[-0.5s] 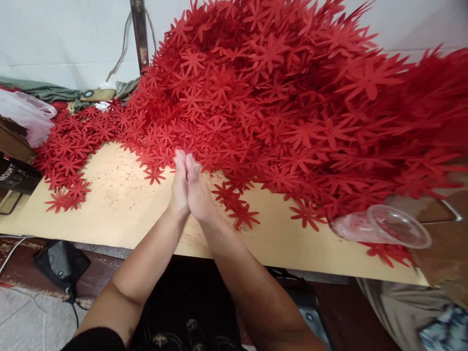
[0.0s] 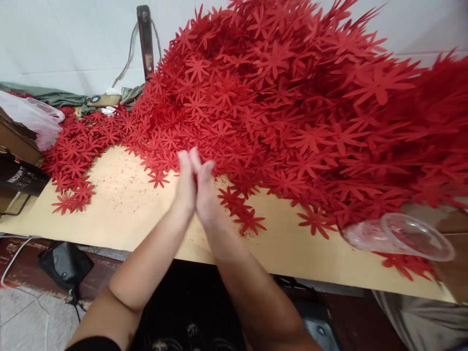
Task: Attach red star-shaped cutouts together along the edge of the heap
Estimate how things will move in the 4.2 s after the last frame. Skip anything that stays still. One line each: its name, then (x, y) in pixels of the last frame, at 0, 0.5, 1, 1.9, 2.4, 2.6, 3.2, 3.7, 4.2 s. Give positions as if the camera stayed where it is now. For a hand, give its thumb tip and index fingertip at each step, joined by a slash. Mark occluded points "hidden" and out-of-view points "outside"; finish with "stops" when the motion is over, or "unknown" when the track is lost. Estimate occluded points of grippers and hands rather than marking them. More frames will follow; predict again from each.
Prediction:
bunch of red star-shaped cutouts: hidden hidden hidden hidden (193, 181) (201, 183) (189, 177) (191, 159) (186, 164)

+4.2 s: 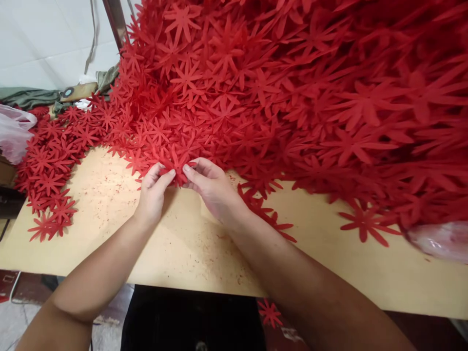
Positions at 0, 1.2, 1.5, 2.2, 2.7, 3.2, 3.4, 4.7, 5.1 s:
bunch of red star-shaped cutouts: (176, 170) (176, 180) (181, 174) (183, 175) (180, 170) (181, 170) (183, 170) (210, 161) (196, 166)
left hand: (179, 170)/(176, 164) (170, 163)/(171, 178) (180, 174)/(178, 176) (178, 170)/(164, 181) (170, 165)/(165, 168) (164, 165)/(158, 157) (163, 165)/(157, 155) (190, 201)/(188, 197) (157, 167)/(159, 156)
right hand: (180, 166)/(185, 170) (167, 189)/(176, 171) unknown

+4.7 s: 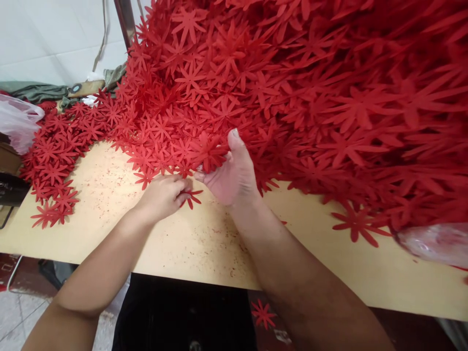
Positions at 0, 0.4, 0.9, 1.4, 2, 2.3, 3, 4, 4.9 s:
bunch of red star-shaped cutouts: (208, 156) (195, 160) (184, 173) (176, 178) (180, 172) (186, 172) (177, 175) (174, 185) (177, 189)
left hand: (188, 195)/(186, 193) (158, 160)/(161, 149) (182, 170)/(181, 155) (178, 160)/(169, 175) (160, 153)/(154, 157) (153, 152)/(141, 141) (177, 161)/(169, 166) (176, 160)/(167, 172) (150, 147)/(146, 160)
right hand: (224, 130)/(206, 143) (184, 157)/(195, 167) (187, 155)/(176, 185) (171, 171)/(173, 187) (175, 170)/(177, 175) (178, 168)/(183, 169) (168, 174)/(174, 174) (159, 184)/(169, 181) (170, 178)/(179, 178)

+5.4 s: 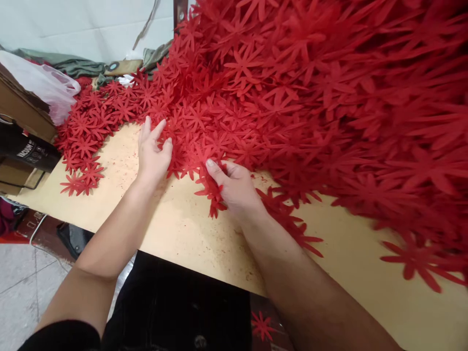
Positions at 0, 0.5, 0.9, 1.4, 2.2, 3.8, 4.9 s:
bunch of red star-shaped cutouts: (210, 182) (205, 181) (213, 172) (217, 175) (208, 169) (217, 185) (204, 178)
left hand: (179, 135)/(171, 123) (191, 139)/(187, 135) (207, 150)/(203, 144) (188, 138)/(185, 129) (212, 155)/(202, 148) (208, 148)/(201, 136) (188, 144)/(182, 119)
right hand: (204, 160)/(206, 172) (196, 170)/(204, 175) (202, 166)/(204, 164) (205, 160)/(216, 165) (207, 164)/(214, 161) (204, 161)/(205, 171) (199, 173)/(201, 168)

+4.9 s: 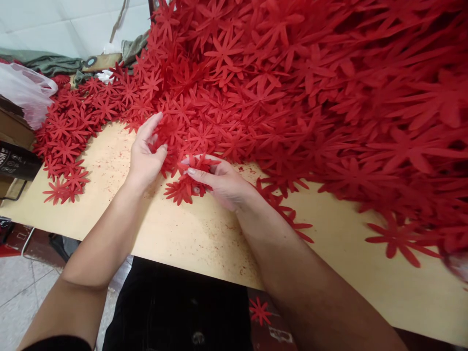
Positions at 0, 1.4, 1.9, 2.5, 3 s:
bunch of red star-shaped cutouts: (190, 177) (220, 154) (209, 155) (206, 159) (198, 168)
left hand: (172, 142)/(164, 117) (179, 138)/(167, 142) (197, 153)/(195, 138) (168, 140)/(162, 124) (198, 150)/(192, 145)
right hand: (184, 173)/(187, 166) (206, 146)/(216, 154) (193, 153)/(203, 163) (193, 158)/(201, 156) (182, 172)/(191, 169)

